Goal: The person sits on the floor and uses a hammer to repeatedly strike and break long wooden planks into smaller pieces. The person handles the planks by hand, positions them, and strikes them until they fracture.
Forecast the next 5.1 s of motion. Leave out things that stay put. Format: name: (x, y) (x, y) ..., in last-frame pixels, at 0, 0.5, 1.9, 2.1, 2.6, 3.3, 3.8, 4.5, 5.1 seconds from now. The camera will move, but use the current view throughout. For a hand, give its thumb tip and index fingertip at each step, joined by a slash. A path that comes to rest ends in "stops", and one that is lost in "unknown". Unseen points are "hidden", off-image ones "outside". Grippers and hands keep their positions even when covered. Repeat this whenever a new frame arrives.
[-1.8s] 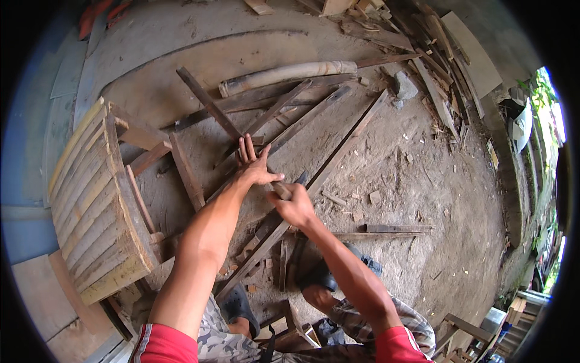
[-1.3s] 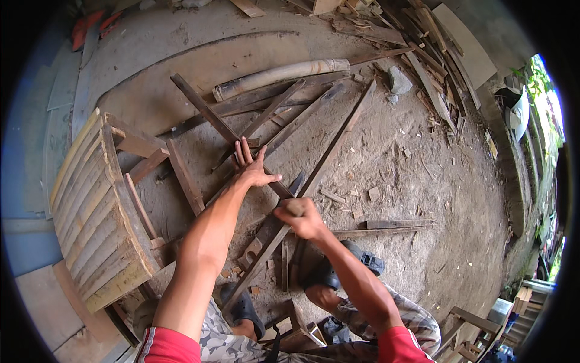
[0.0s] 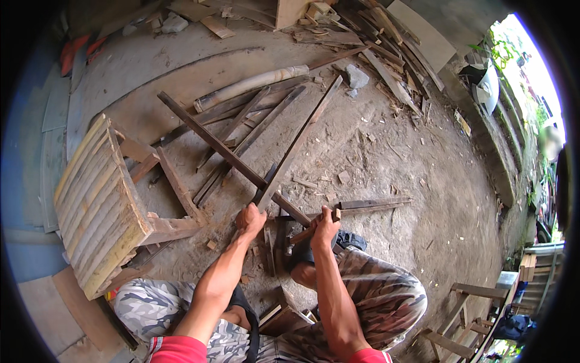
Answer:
claw hammer with wooden handle: (310, 231) (308, 233) (255, 158) (249, 161) (265, 192) (266, 191) (265, 192) (269, 205) (271, 203)
long light brown wooden plank: (284, 166) (287, 165) (263, 194) (260, 195) (281, 175) (280, 163) stops
long dark brown wooden plank: (245, 170) (251, 175) (234, 161) (227, 156) (233, 165) (229, 157) (226, 150) (225, 163) (227, 169)
left hand: (267, 213)/(254, 211) (261, 214)/(256, 215) (264, 218)/(255, 214) (264, 217)/(255, 212) (264, 217)/(256, 211) (241, 145)/(253, 146) (233, 133)/(261, 121) (240, 148)/(269, 142) (244, 155)/(266, 143)
right hand: (324, 207)/(326, 215) (325, 211)/(325, 219) (245, 160)/(253, 165) (239, 165)/(247, 167) (251, 194)/(262, 197) (254, 200)/(265, 195) (255, 196)/(261, 195) (259, 206)/(262, 204) (260, 210)/(266, 208)

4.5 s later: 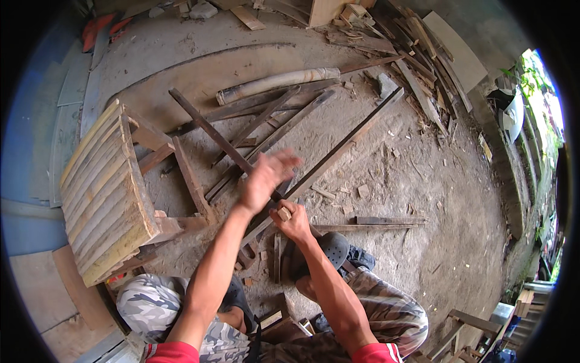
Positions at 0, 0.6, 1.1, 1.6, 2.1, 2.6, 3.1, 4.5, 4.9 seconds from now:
claw hammer with wooden handle: (285, 213) (287, 211) (283, 205) (276, 205) (310, 183) (335, 203) (349, 247) (295, 218) (299, 225)
long light brown wooden plank: (308, 180) (308, 180) (306, 182) (302, 179) (292, 190) (293, 188) (287, 189) (297, 204) (314, 208)
long dark brown wooden plank: (243, 164) (245, 170) (247, 174) (243, 172) (256, 174) (261, 181) (267, 181) (277, 150) (285, 159)
left hand: (261, 153)/(294, 150) (264, 160)/(289, 149) (282, 226)/(267, 204) (275, 208)/(268, 207) (274, 218)/(268, 211) (273, 216)/(267, 213) (275, 221)/(265, 224) (289, 208)/(268, 221) (291, 215)/(284, 219)
right hand: (273, 214)/(277, 212) (274, 217)/(280, 215) (268, 198)/(281, 209) (263, 199)/(272, 205) (301, 169)/(307, 188) (328, 188)/(325, 203) (371, 228)/(358, 239) (291, 186)/(287, 200) (290, 199)/(287, 211)

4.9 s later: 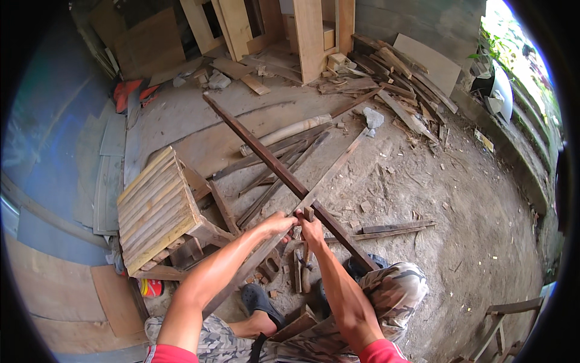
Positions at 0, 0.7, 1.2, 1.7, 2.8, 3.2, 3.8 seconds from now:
claw hammer with wooden handle: (308, 231) (302, 207) (311, 219) (328, 251) (356, 278) (339, 211) (375, 177)
long light brown wooden plank: (305, 201) (306, 205) (279, 200) (293, 204) (294, 224) (293, 218) (304, 215)
long dark brown wooden plank: (290, 181) (329, 206) (340, 192) (348, 196) (308, 209) (304, 207) (302, 208)
long dark brown wooden plank: hidden (330, 211) (340, 199) (347, 201) hidden hidden hidden
left hand: (298, 220)/(295, 227) (270, 267)/(255, 246) (248, 245)/(247, 229) (267, 252)/(258, 231) (281, 254)/(277, 258) (281, 250)/(277, 258) (286, 254)/(282, 267)
right hand: (298, 211)/(298, 223) (293, 204)/(304, 213) (305, 218)/(307, 219) (320, 252)/(327, 250) (356, 283)/(361, 288) (335, 234)/(336, 236) (343, 182)/(337, 199)

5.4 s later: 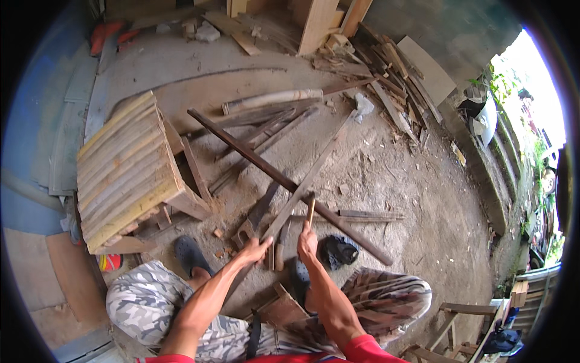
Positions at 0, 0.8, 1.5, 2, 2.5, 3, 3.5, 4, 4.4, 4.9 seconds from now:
claw hammer with wooden handle: (311, 212) (319, 203) (325, 206) (328, 212) (441, 156) (338, 200) (317, 212) (371, 192) (296, 244) (293, 242)
long light brown wooden plank: (295, 200) (294, 202) (293, 198) (301, 198) (295, 190) (301, 190) (303, 189) (291, 191) (283, 185) (282, 188)
long dark brown wooden plank: (292, 186) (290, 190) (293, 189) (311, 193) (297, 188) (308, 188) (298, 193) (294, 200) stops
long dark brown wooden plank: hidden (296, 187) (302, 186) (323, 192) (313, 187) (322, 182) stops
left hand: (272, 239)/(265, 252) (274, 240)/(266, 252) (266, 239)/(259, 253) (273, 242)/(265, 255) (267, 234)/(259, 249) (274, 229)/(267, 245) (275, 227)/(270, 245) (276, 233)/(258, 222) (257, 219)/(246, 220) (251, 218)/(250, 234)
right hand: (310, 219)/(303, 236) (317, 211)/(302, 228) (319, 216)/(304, 227) (328, 215)/(321, 221) (426, 169)/(396, 169) (333, 212)/(318, 225) (312, 218)/(295, 232) (364, 199)/(347, 208) (289, 254)/(292, 259) (294, 253)/(301, 256)

